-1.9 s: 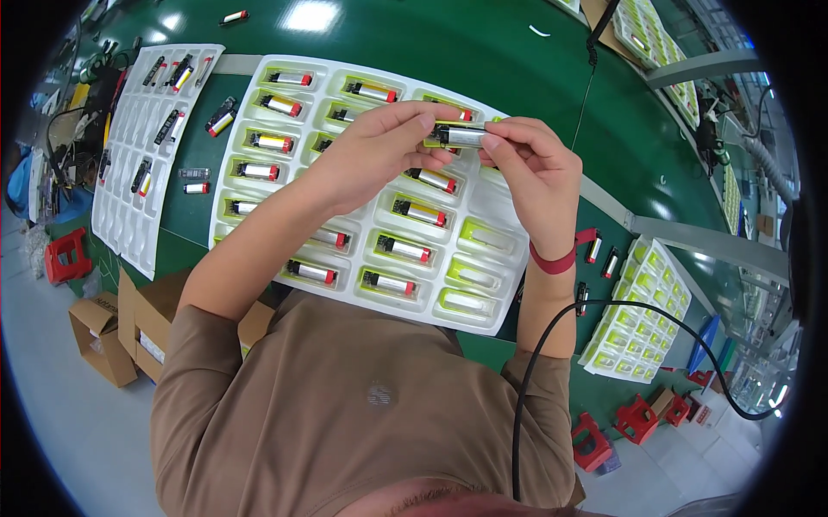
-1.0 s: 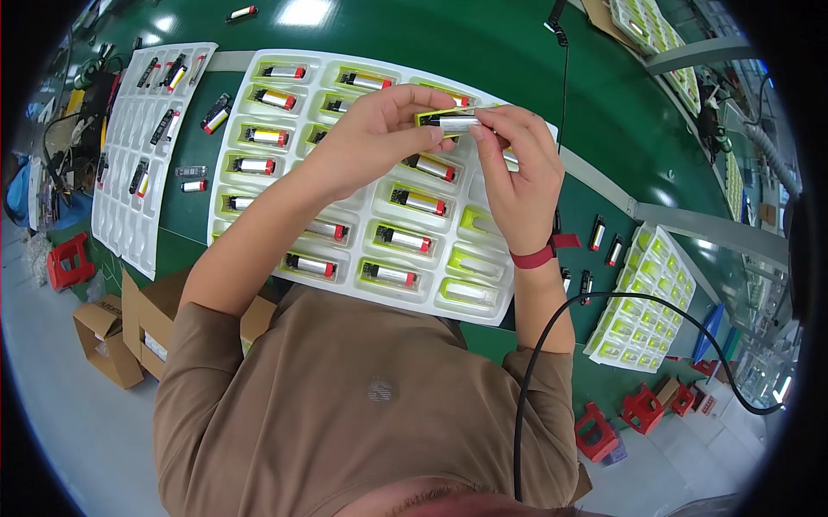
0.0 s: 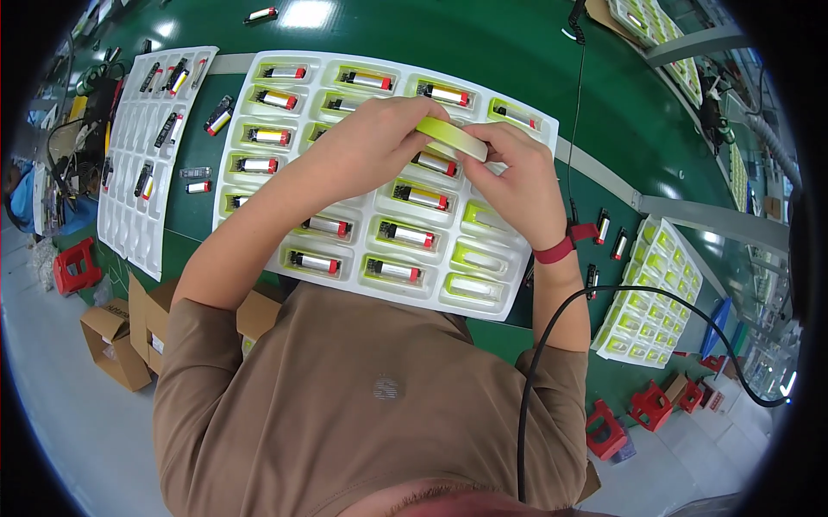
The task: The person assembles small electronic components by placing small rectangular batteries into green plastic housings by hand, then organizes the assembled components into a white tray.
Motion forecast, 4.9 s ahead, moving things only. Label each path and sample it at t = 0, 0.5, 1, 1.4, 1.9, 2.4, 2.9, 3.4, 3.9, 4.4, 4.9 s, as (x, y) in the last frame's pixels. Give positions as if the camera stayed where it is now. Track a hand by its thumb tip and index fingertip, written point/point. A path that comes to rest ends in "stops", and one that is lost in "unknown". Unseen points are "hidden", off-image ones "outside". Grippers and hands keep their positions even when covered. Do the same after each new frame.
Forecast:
green plastic housing: (452, 138) (458, 139) (476, 111) (473, 121) (463, 144) (496, 167) (488, 155) (498, 165) (541, 187) (514, 188) (502, 180)
small battery with red cap: (466, 124) (470, 117) (475, 110) (473, 121) (485, 141) (501, 169) (486, 161) (499, 170) (537, 191) (514, 188) (502, 180)
green plastic housing: (485, 217) (485, 217) (485, 217) (485, 217) (485, 217) (485, 217) (485, 217) (485, 217) (485, 217) (485, 217) (426, 193)
left hand: (423, 139)/(440, 118) (413, 135)/(435, 112) (458, 125)/(471, 76) (454, 127)/(474, 96) (461, 177)/(497, 95) (463, 177)/(484, 116) (471, 145)/(486, 98) (476, 145)/(486, 87) (466, 203)/(481, 181) (463, 223)/(471, 217) (408, 160)/(427, 170)
right hand: (468, 157)/(469, 126) (467, 161)/(472, 133) (478, 126)/(482, 103) (470, 131)/(473, 93) (477, 160)/(482, 133) (472, 197)/(460, 196) (479, 182)/(479, 183) (485, 178)/(494, 174) (537, 190)/(549, 168) (527, 193)/(524, 178) (530, 177)/(528, 162)

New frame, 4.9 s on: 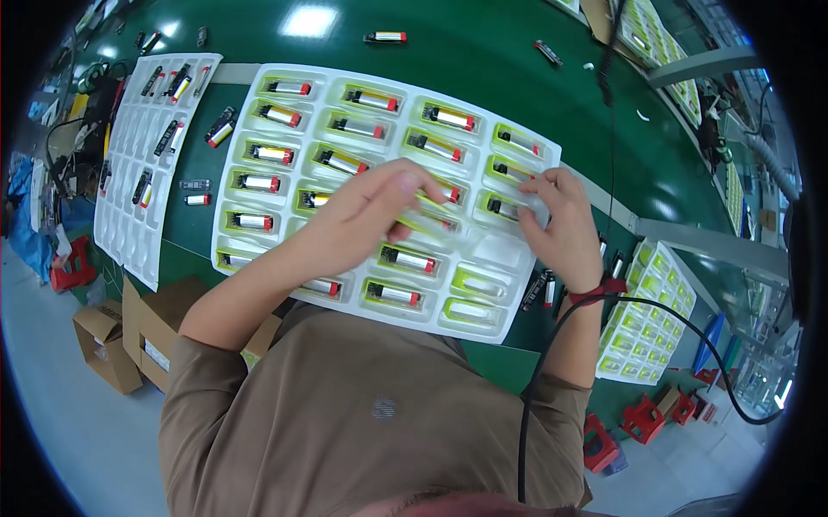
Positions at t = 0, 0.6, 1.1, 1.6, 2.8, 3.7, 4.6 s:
green plastic housing: (430, 222) (401, 137) (418, 144) (408, 152) (431, 167) (436, 179) (441, 189)
small battery with red cap: (386, 37) (416, 43) (419, 144) (411, 150) (432, 166) hidden hidden
left hand: (413, 189)/(431, 198) (364, 125)/(390, 114) (383, 138)/(410, 125) (375, 143)/(405, 132) (413, 163)/(434, 148) (395, 177)/(431, 150) (399, 182)/(425, 158)
right hand: (531, 203)/(530, 188) (434, 53)/(431, 42) (464, 159)/(449, 135) (459, 171)/(436, 143) (472, 193)/(466, 169) (469, 198)/(468, 167) (459, 198)/(464, 172)

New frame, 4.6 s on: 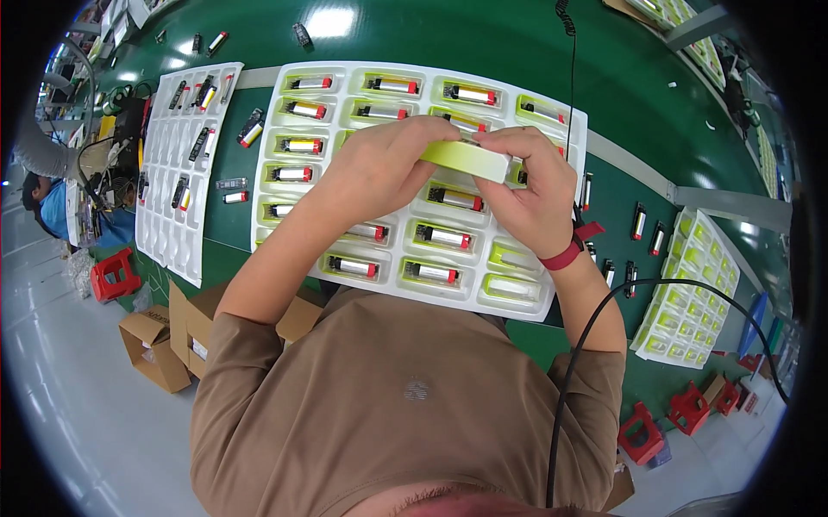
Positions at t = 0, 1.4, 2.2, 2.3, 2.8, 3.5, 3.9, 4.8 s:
green plastic housing: (466, 160) (503, 213) stops
green plastic housing: (515, 257) (440, 186) (365, 125) (397, 122) (420, 137) (419, 143) (419, 144) (431, 145)
small battery with red cap: (301, 35) (301, 35) (377, 34) (399, 86) (413, 136) (410, 141) (411, 142) (432, 144)
left hand: (427, 160)/(448, 133) (413, 187)/(431, 186) (331, 122)/(359, 104) (358, 119)/(386, 104) (390, 129)/(419, 115) (396, 137)/(422, 123) (395, 136)/(424, 123) (414, 146)/(429, 126)
right hand: (486, 169)/(486, 141) (396, 36)/(364, 26) (411, 39)/(407, 35) (452, 90)/(445, 77) (472, 157)/(454, 144) (468, 167)/(446, 147) (482, 178)/(454, 150) (469, 152)/(463, 124)

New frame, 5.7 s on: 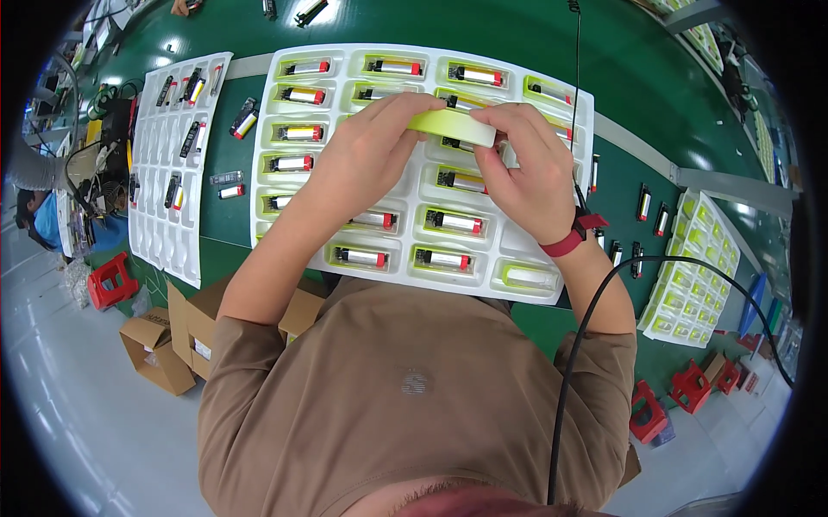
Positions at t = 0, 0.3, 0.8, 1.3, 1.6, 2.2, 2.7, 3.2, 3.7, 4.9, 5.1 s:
green plastic housing: (452, 128) (501, 153) (535, 241) (522, 236) stops
green plastic housing: (528, 277) (528, 277) (528, 277) (424, 224) (372, 121) (424, 126) (423, 128) (420, 130) (435, 117) (494, 260) (485, 249)
small battery with red cap: (310, 12) (310, 12) (310, 12) (343, 6) outside (415, 123) (415, 125) (419, 127) hidden hidden hidden
left hand: (413, 130)/(434, 101) (446, 151)/(477, 123) (494, 286)/(497, 280) (408, 185)/(412, 202) (340, 131)/(355, 106) (383, 119)/(415, 101) (388, 119)/(419, 107) (408, 137)/(416, 113) (406, 129)/(413, 103) (446, 265)/(477, 252) (481, 253)/(514, 243)
right hand: (483, 144)/(478, 116) (524, 173)/(524, 151) (557, 238)/(559, 226) (361, 5)/outside outside (471, 132)/(457, 115) (466, 147)/(443, 124) (461, 144)/(439, 125) (452, 133)/(445, 104) (521, 269)/(524, 258) (554, 246)/(568, 221)

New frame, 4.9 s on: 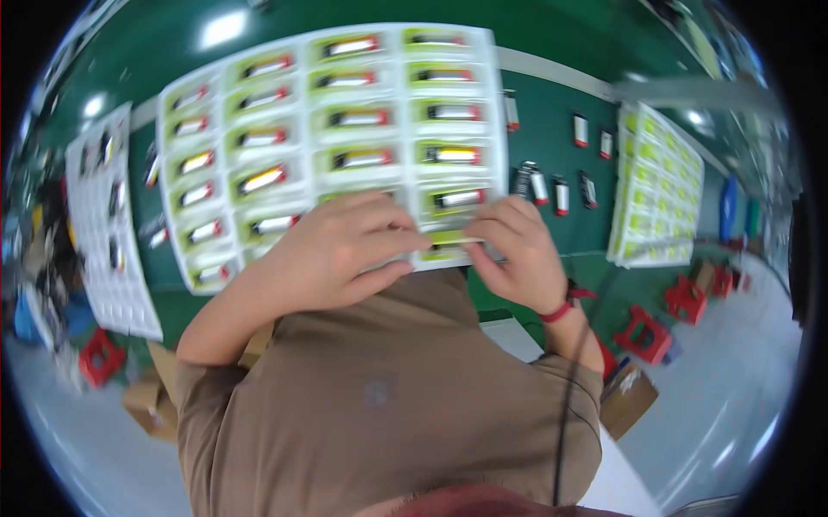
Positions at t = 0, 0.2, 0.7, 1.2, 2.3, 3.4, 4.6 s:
green plastic housing: (446, 240) (433, 232) (401, 212) (401, 212) hidden hidden hidden
white tray of green housings: (657, 187) (657, 187) (630, 179) (636, 179) (588, 200) (308, 171) (308, 171)
green plastic housing: hidden hidden hidden hidden outside (184, 101) (187, 43)
small battery with red cap: (220, 28) (220, 28) (220, 28) (220, 28) (220, 28) (220, 28) (197, 25)
left hand: (393, 266)/(421, 243) (428, 240)/(461, 219) (604, 183)/(589, 157) (617, 164)/(607, 153) (405, 72)/(413, 60) (174, 129)/(183, 100) (150, 45)/(185, 24)
right hand: (478, 242)/(477, 231) (507, 207)/(514, 176) (682, 197)/(684, 195) (691, 196)/(688, 199) (721, 260)/(721, 251) outside (217, 24)/(208, 12)

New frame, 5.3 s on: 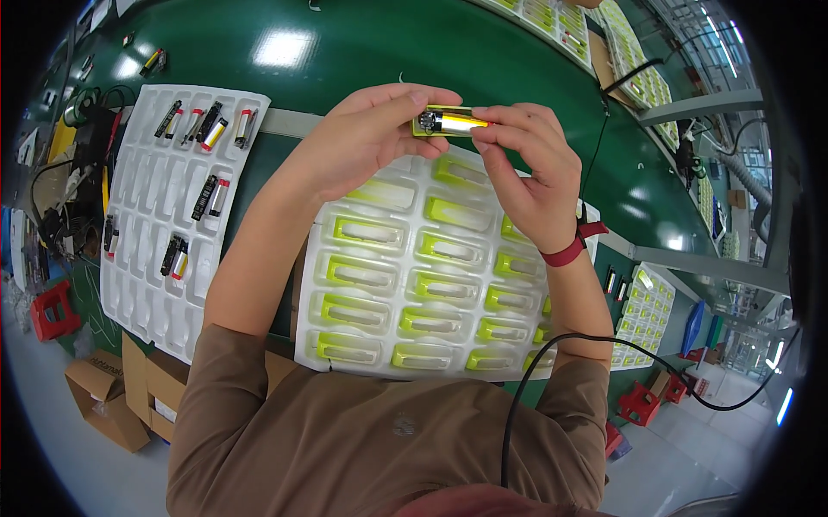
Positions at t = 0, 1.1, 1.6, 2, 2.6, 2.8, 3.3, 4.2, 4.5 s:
green plastic housing: (449, 123) (453, 128) (441, 120) (447, 114) (450, 130) (447, 140) (457, 138) stops
left hand: (423, 91)/(455, 102) (442, 131)/(455, 112) (433, 121)/(443, 104) (428, 116)/(440, 96) (416, 131)/(438, 106) (415, 140)/(430, 116) (422, 142)/(432, 114) (414, 128)/(440, 52) (419, 128)/(442, 60)
right hand: (486, 145)/(481, 131) (477, 146)/(486, 110) (472, 128)/(472, 106) (474, 128)/(476, 104) (474, 145)/(479, 127) (468, 155)/(471, 139) (476, 150)/(478, 131) (494, 154)/(490, 134) (480, 154)/(494, 127)

